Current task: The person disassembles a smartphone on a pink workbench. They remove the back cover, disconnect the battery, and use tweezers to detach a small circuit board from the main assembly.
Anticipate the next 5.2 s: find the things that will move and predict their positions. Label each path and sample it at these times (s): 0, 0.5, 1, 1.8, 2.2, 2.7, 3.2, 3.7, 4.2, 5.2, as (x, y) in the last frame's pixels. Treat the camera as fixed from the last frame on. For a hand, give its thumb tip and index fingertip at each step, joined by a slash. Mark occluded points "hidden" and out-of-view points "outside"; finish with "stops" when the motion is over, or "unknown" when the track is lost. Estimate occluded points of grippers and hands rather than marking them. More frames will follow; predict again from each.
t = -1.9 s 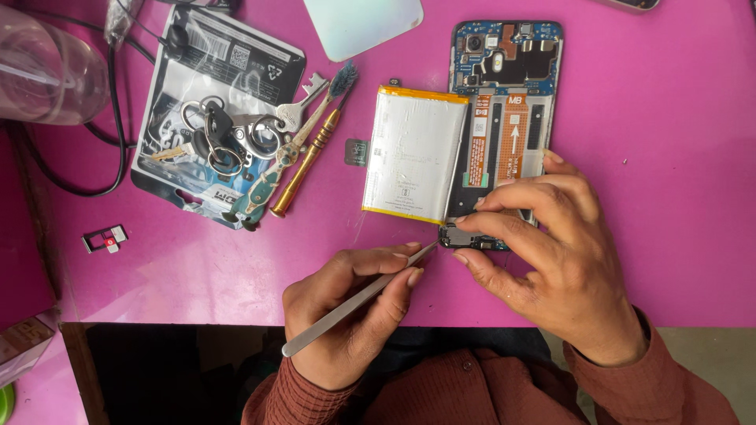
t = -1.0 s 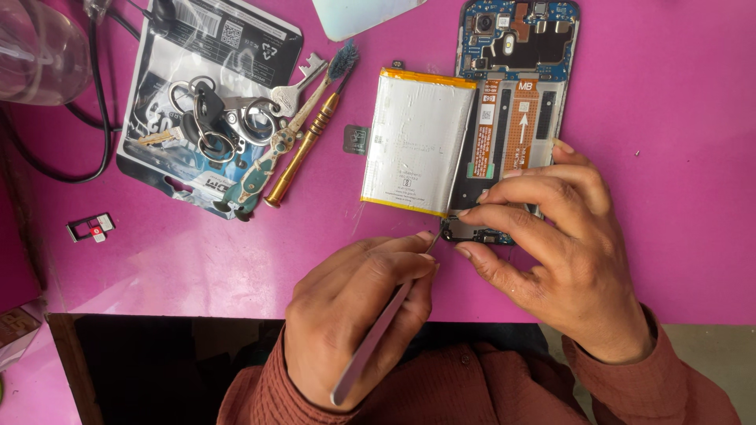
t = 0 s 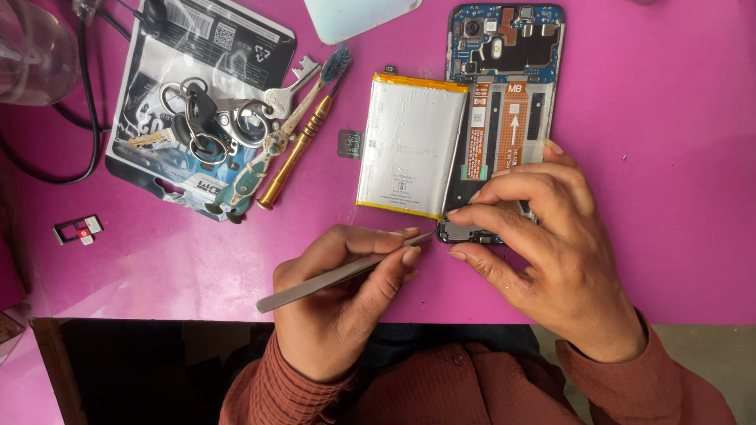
metal tweezers: (345, 273) (363, 302) (384, 319) (401, 325) (413, 328) (426, 334) (428, 348) (401, 339) (335, 321) (301, 289)
small metal cover plate: (463, 233) (463, 233) (463, 233) (463, 233) (463, 233) (463, 233) (472, 236) (480, 236) (558, 215) (529, 278)
left hand: (401, 257)/(398, 238) (420, 295)/(410, 249) (430, 305)/(422, 258) (420, 310)/(443, 260) (424, 314)/(454, 265) (438, 308)/(454, 282) (446, 311)/(464, 287) (422, 303)/(432, 292) (363, 290)/(323, 252) (321, 286)/(306, 248)
right hand: (454, 255)/(460, 222) (458, 254)/(467, 219) (455, 256)/(462, 222) (451, 260)/(456, 228) (451, 260)/(456, 227) (454, 261)/(458, 227) (455, 260)/(459, 229) (474, 244)/(485, 236) (544, 225)/(572, 192) (549, 304)/(534, 253)

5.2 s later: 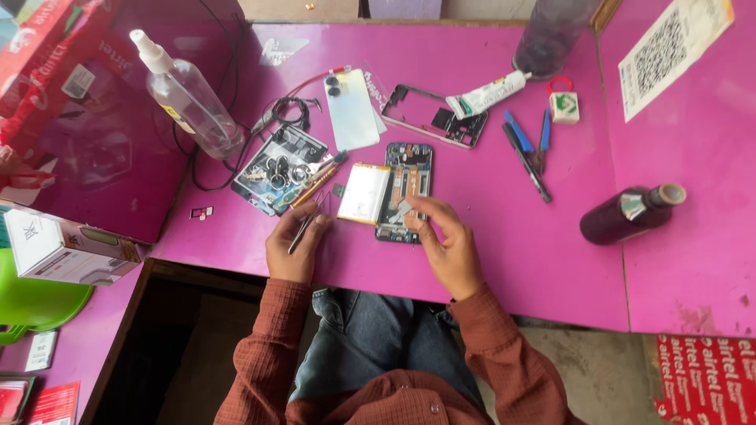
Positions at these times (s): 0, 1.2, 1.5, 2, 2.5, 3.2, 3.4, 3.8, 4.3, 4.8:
metal tweezers: (307, 223) (311, 171) (324, 178) (355, 201) (355, 199) (387, 184) (388, 182) (390, 182) (400, 187) (401, 191)
small metal cover plate: (409, 210) (358, 135) (346, 117) stops
left hand: (319, 220)/(315, 206) (337, 176)/(329, 156) (345, 187)/(343, 167) (361, 203)/(359, 184) (373, 195)/(366, 184) (401, 187)/(402, 168) (401, 185)/(404, 166) (400, 186)/(405, 165) (398, 187)/(417, 164) (401, 192)/(418, 167)
right hand: (415, 222)/(410, 198) (407, 223)/(413, 199) (416, 214)/(419, 194) (414, 203)/(416, 186) (431, 184)/(433, 175) (423, 185)/(429, 167) (423, 183)/(430, 163) stops

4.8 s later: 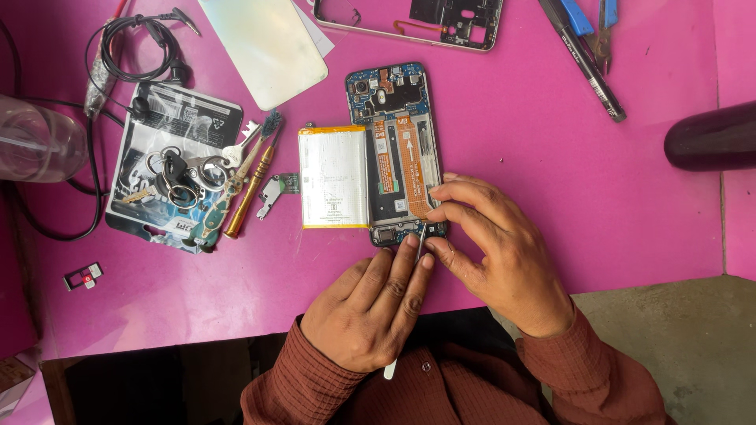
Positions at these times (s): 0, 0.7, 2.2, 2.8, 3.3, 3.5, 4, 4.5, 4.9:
metal tweezers: (406, 300) (390, 291) (403, 247) (399, 243) (394, 253) (352, 285) (322, 318) (369, 343) (386, 332)
left hand: (405, 290)/(421, 248) (396, 281)/(414, 247) (399, 241)/(422, 212) (400, 234)/(416, 203) (394, 247)/(409, 213) (371, 265)/(366, 241) (348, 295)/(350, 269) (390, 317)/(385, 296) (400, 307)/(397, 283)
right hand: (430, 242)/(437, 218) (430, 246)/(436, 220) (431, 258)/(432, 209) (433, 261)/(433, 216) (432, 258)/(432, 215) (431, 261)/(435, 225) (430, 265)/(432, 237) (428, 260)/(431, 235) (427, 259)/(431, 233)

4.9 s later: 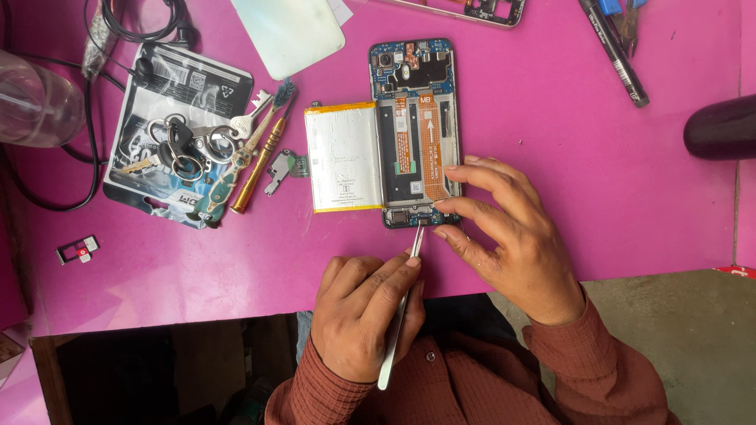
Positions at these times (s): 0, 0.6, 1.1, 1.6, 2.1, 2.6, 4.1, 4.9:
left hand: (415, 282)/(414, 259) (399, 287)/(410, 254) (411, 283)/(414, 259) (398, 285)/(409, 255) (396, 287)/(412, 253) (392, 288)/(408, 252) (400, 277)/(407, 256) (395, 286)/(402, 259)

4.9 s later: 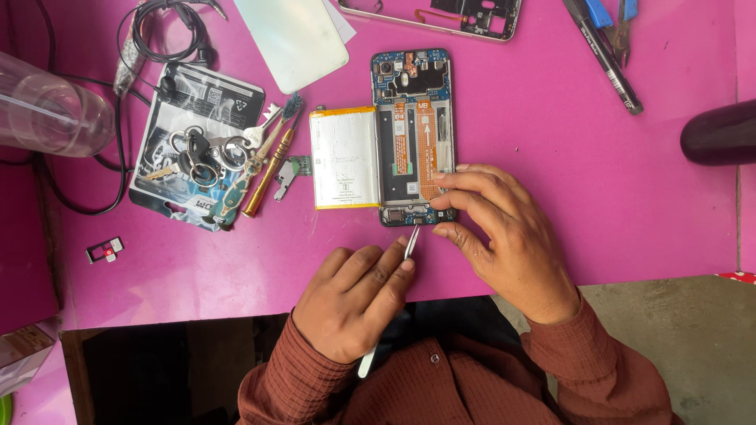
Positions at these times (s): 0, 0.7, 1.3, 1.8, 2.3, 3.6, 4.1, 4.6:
metal tweezers: (390, 301) (353, 277) (350, 272) (351, 267) (353, 288) (386, 290) (383, 290) (371, 288)
left hand: (396, 282)/(403, 255) (381, 269)/(383, 246) (383, 269)/(381, 243) (386, 261)/(385, 243) (377, 267)/(383, 246) (391, 284)/(397, 253) (389, 286)/(396, 253) (396, 273)/(391, 247)
right hand: (435, 231)/(441, 203) (435, 233)/(440, 203) (435, 234)/(439, 204) (432, 234)/(438, 203) (427, 233)/(429, 203) (420, 221)/(421, 203) stops

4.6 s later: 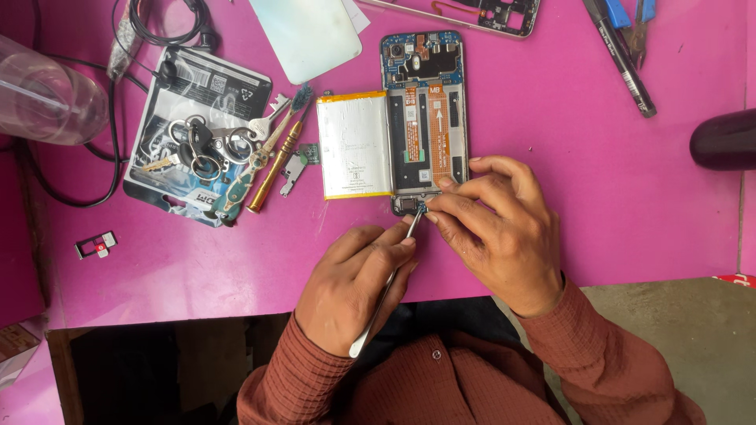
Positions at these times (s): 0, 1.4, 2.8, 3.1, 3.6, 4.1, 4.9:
metal tweezers: (389, 281) (385, 288) (397, 281) (398, 285) (412, 285) (409, 281) (412, 277)
left hand: (413, 265)/(409, 239) (403, 263)/(401, 245) (416, 257)/(414, 238) (418, 260)/(414, 241) (431, 263)/(428, 243) (429, 261)/(430, 240) (430, 255)/(431, 234)
right hand: (435, 211)/(437, 198) (453, 212)/(446, 179) (457, 214)/(455, 198) (458, 204)/(463, 195) (461, 194)/(463, 185) (461, 200)/(464, 190) (459, 203)/(454, 184)

